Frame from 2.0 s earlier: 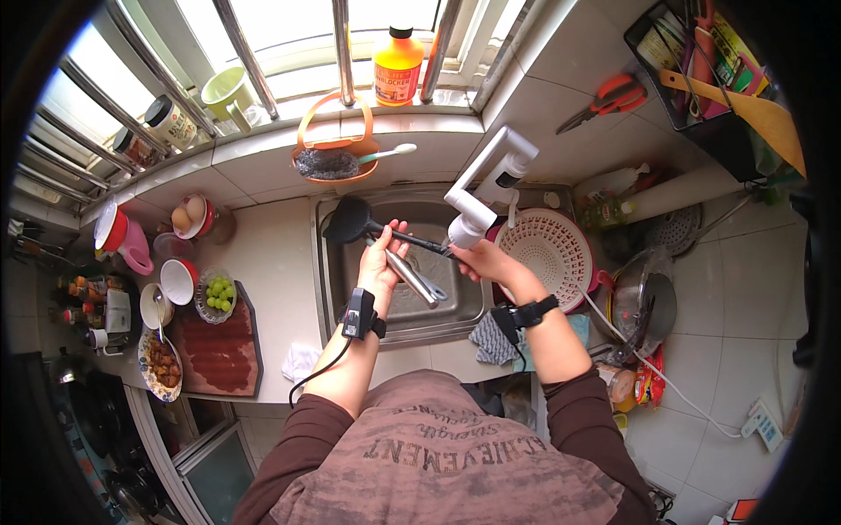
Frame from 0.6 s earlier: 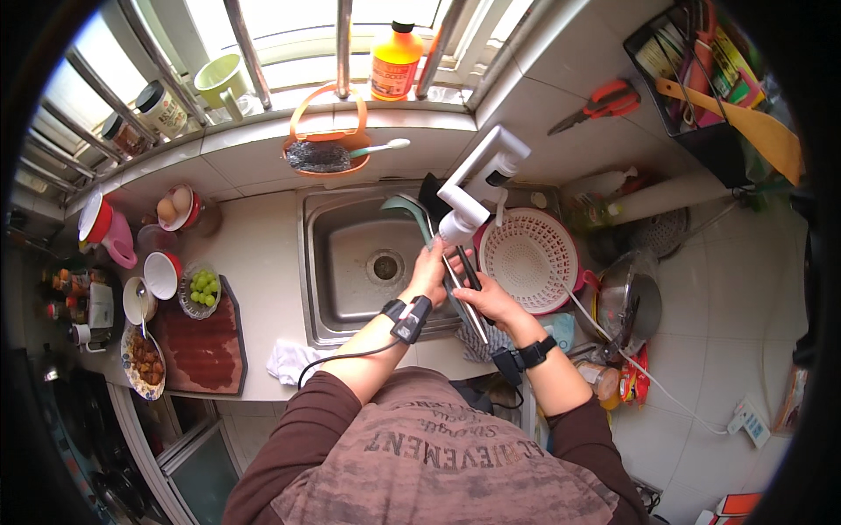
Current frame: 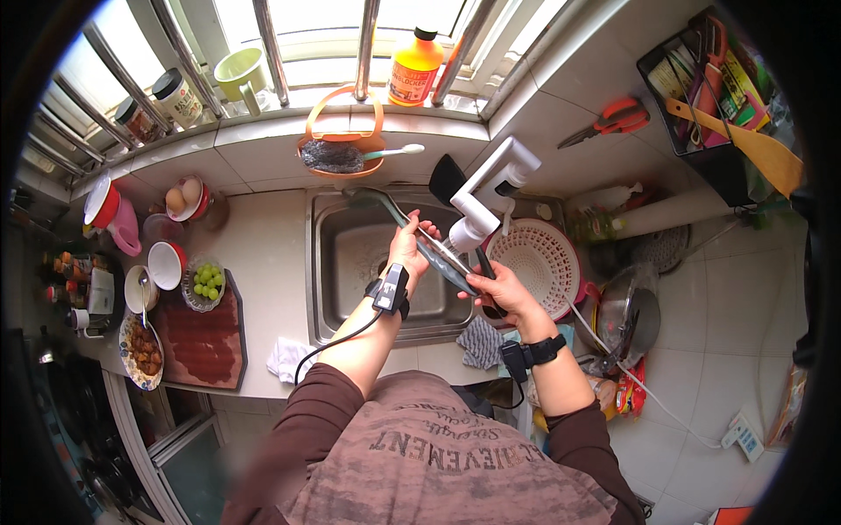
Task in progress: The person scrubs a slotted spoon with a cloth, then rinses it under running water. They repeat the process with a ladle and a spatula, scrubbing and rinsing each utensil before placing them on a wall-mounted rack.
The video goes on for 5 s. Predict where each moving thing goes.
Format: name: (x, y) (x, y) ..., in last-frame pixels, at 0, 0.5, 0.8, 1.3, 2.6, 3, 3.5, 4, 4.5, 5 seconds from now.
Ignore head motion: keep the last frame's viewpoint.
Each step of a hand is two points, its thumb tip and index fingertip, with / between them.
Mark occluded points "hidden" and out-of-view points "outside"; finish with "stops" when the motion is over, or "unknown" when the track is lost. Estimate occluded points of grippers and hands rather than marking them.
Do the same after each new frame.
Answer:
black spatula: (473, 239) (462, 249) (473, 264) (479, 268) (498, 283) (500, 293) (514, 290) (512, 284) (514, 284) (509, 290)
teal ladle with gray handle: (418, 241) (433, 248) (442, 249) (445, 259) (473, 300) (475, 312) (485, 314) (487, 310) (488, 315) (479, 318)
steel slotted spoon: (420, 236) (435, 240) (446, 243) (449, 251) (466, 280) (467, 292) (482, 291) (482, 291) (476, 294) (471, 298)
left hand: (409, 212)/(416, 212) (425, 218)/(436, 222) (451, 238)/(453, 232) (442, 235)/(458, 240) (437, 238)/(451, 238) (397, 249)/(424, 240) (449, 229)/(448, 227) (483, 265)/(479, 253) (468, 246)/(464, 229) (435, 226)/(442, 232)
right hand: (469, 276)/(471, 274) (465, 283)/(463, 282) (471, 279)/(464, 283) (476, 305)/(472, 303) (497, 346)/(503, 325) (501, 358)/(507, 342) (511, 361)/(520, 349) (506, 353)/(514, 341) (507, 355)/(516, 342) (506, 361)/(515, 349)

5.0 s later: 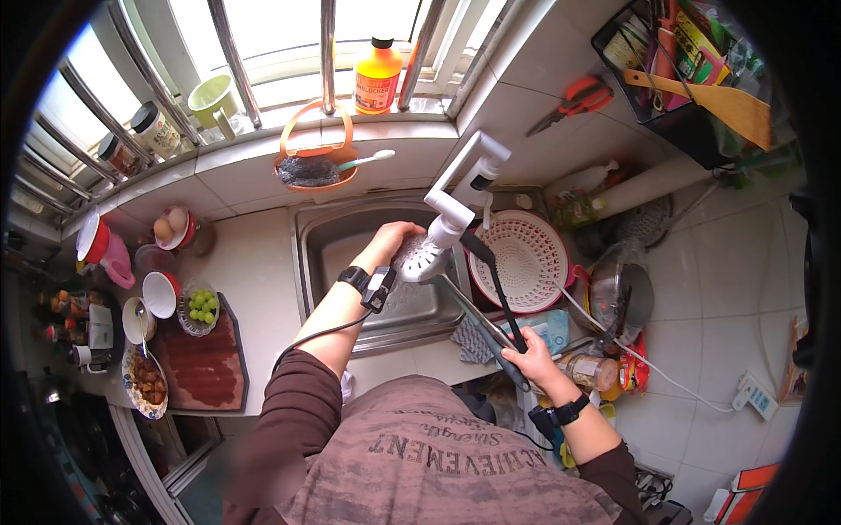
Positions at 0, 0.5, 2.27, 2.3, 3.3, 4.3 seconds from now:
black spatula: (497, 282) (495, 271) (469, 279) (469, 280) (465, 277) (462, 279)
teal ladle with gray handle: (470, 312) (467, 301) (465, 297) (465, 298) (454, 298) (452, 300)
steel slotted spoon: (460, 294) (467, 283) (460, 278) (460, 278) (453, 279) (450, 279)
left hand: (416, 227)/(424, 233) (460, 254)/(458, 233) (414, 257)/(412, 245) (414, 258)/(413, 245) (412, 253)/(411, 260) (420, 257)/(431, 257)
right hand: (502, 352)/(509, 339) (490, 336)/(497, 325) (497, 311)/(485, 326) (497, 310)/(485, 325) (483, 305)/(479, 316) (490, 308)/(473, 323)

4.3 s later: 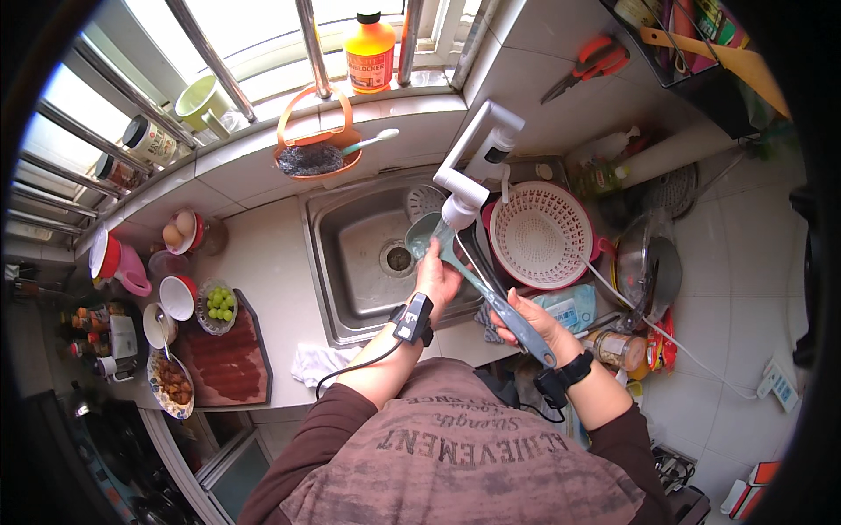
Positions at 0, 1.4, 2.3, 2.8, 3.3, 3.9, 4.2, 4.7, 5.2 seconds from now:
black spatula: (481, 260) (487, 251) (498, 267) (468, 248) (453, 261) (450, 254) (448, 250) (417, 205) (380, 203)
teal ladle with gray handle: (473, 281) (464, 280) (473, 279) (464, 287) (448, 296) (448, 277) (439, 250) (416, 215) (379, 208)
steel slotted spoon: (469, 260) (461, 276) (473, 290) (458, 297) (441, 305) (443, 289) (442, 263) (423, 228) (399, 224)
left hand: (437, 237)/(450, 235) (426, 232)/(447, 230) (441, 234)/(455, 238) (453, 247)/(456, 250) (443, 251)/(447, 257) (429, 222)/(441, 232) (413, 196)/(412, 198) (392, 173)/(408, 178) (350, 170)/(367, 171)
right hand: (512, 290)/(495, 306) (506, 286)/(504, 300) (457, 236)/(466, 205) (441, 228)/(445, 208) (440, 234)/(432, 219) (445, 231)/(444, 208) (434, 219)/(423, 229) (436, 244)/(434, 252) (448, 248)/(442, 257)

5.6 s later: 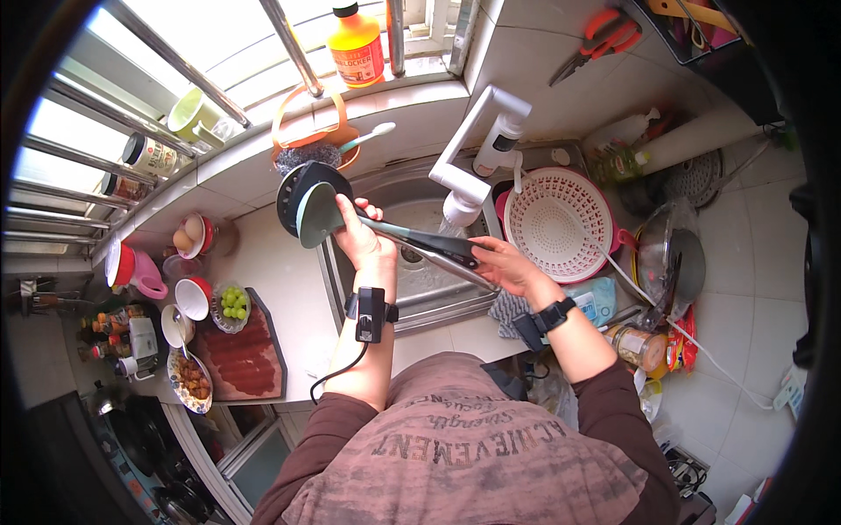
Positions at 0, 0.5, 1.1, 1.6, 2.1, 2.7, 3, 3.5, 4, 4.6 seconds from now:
black spatula: (381, 226) (467, 238) (473, 245) (436, 225) (441, 222) (517, 254) (491, 269) (474, 264) (477, 273) (464, 276)
teal ladle with gray handle: (378, 228) (461, 241) (474, 257) (445, 249) (450, 243) (514, 280) (484, 273) (472, 269) (479, 282) (469, 285)
steel slotted spoon: (394, 240) (469, 250) (483, 269) (453, 259) (459, 253) (515, 291) (492, 285) (482, 282) (517, 250) (480, 276)
left hand: (336, 195)/(345, 199) (429, 208)/(442, 206) (442, 215)/(456, 216) (394, 214)/(409, 205) (410, 218)/(424, 214) (474, 234)/(496, 236) (464, 221)/(466, 234) (459, 219)/(473, 222) (457, 235)/(468, 237) (450, 240)/(446, 246)
right hand: (475, 248)/(466, 244) (535, 290)/(536, 256) (561, 287)/(548, 282) (512, 236)/(506, 221) (520, 218)/(511, 211) (608, 286)/(600, 272) (557, 319)/(554, 306) (496, 306)/(483, 294) (533, 292)/(527, 286) (504, 313)/(491, 312)

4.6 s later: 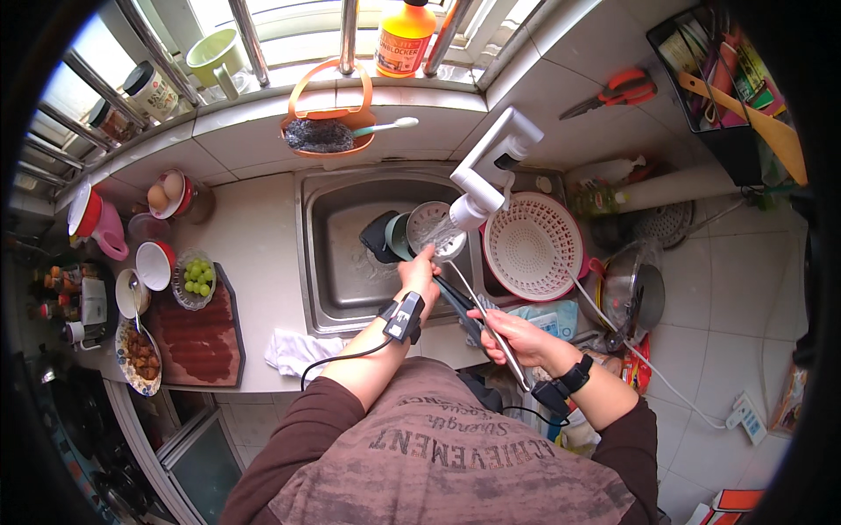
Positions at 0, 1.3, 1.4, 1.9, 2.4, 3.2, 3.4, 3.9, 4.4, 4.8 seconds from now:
black spatula: (440, 282) (426, 278) (430, 277) (446, 272) (417, 266) (423, 265) (441, 276) (435, 257) (439, 248) (422, 220)
teal ladle with gray handle: (444, 291) (426, 287) (430, 285) (443, 278) (415, 271) (418, 271) (436, 282) (428, 261) (429, 247) (409, 224)
steel slotted spoon: (464, 282) (477, 269) (477, 269) (497, 275) (467, 263) (472, 250) (460, 247) (437, 252) (443, 242) (424, 223)
left hand: (432, 245)/(426, 250) (388, 236)/(415, 244) (394, 230)/(421, 238) (423, 219)/(444, 218) (375, 224)/(399, 225) (391, 224)/(412, 231) (416, 231)/(441, 234) (406, 208)/(416, 226) (428, 221)/(438, 223) (408, 200)/(409, 204)
right hand: (485, 320)/(470, 318) (515, 324)/(511, 291) (522, 334)/(519, 301) (538, 338)/(536, 312) (511, 320)/(506, 293) (494, 307)/(487, 281) (487, 283)/(476, 273) (467, 280)/(458, 287) (450, 256)/(453, 267) (466, 218)/(449, 222)

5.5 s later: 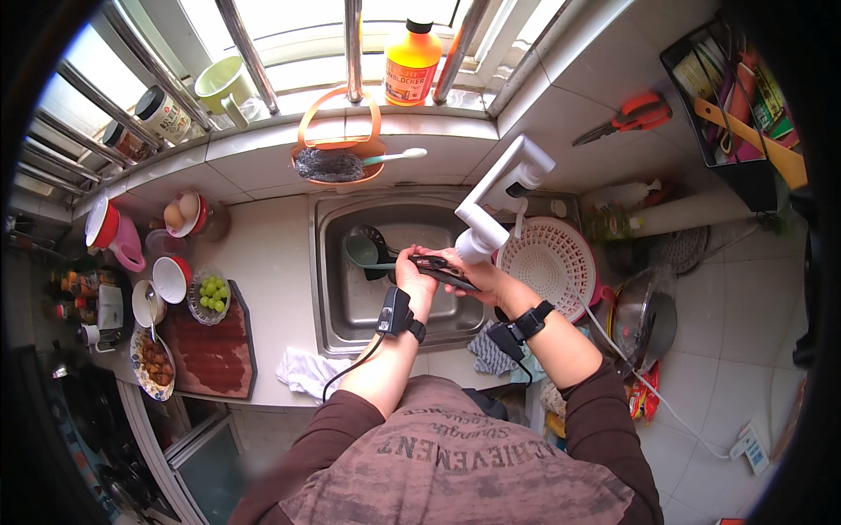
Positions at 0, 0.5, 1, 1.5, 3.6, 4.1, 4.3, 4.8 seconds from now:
black spatula: (414, 261) (408, 253) (424, 245) (413, 271) (406, 299) (239, 271) (287, 289) (343, 268)
teal ladle with gray handle: (405, 266) (404, 264) (423, 258) (416, 276) (391, 286) (218, 296) (269, 305) (329, 269)
steel slotted spoon: (417, 260) (416, 256) (434, 250) (421, 270) (403, 286) (233, 232) (282, 267) (343, 249)
left hand: (414, 246)/(414, 248) (407, 243)/(407, 242) (426, 236)/(434, 235) (428, 259)/(433, 258) (422, 281)/(424, 275) (184, 273)/(217, 268) (300, 289)/(322, 289) (357, 249)/(367, 271)
right hand: (443, 251)/(431, 263) (472, 227)/(463, 229) (503, 230)/(498, 233) (528, 213)/(516, 221) (393, 319)/(415, 251) (389, 335)/(416, 246) (381, 302)/(397, 261) (387, 310)/(397, 274)

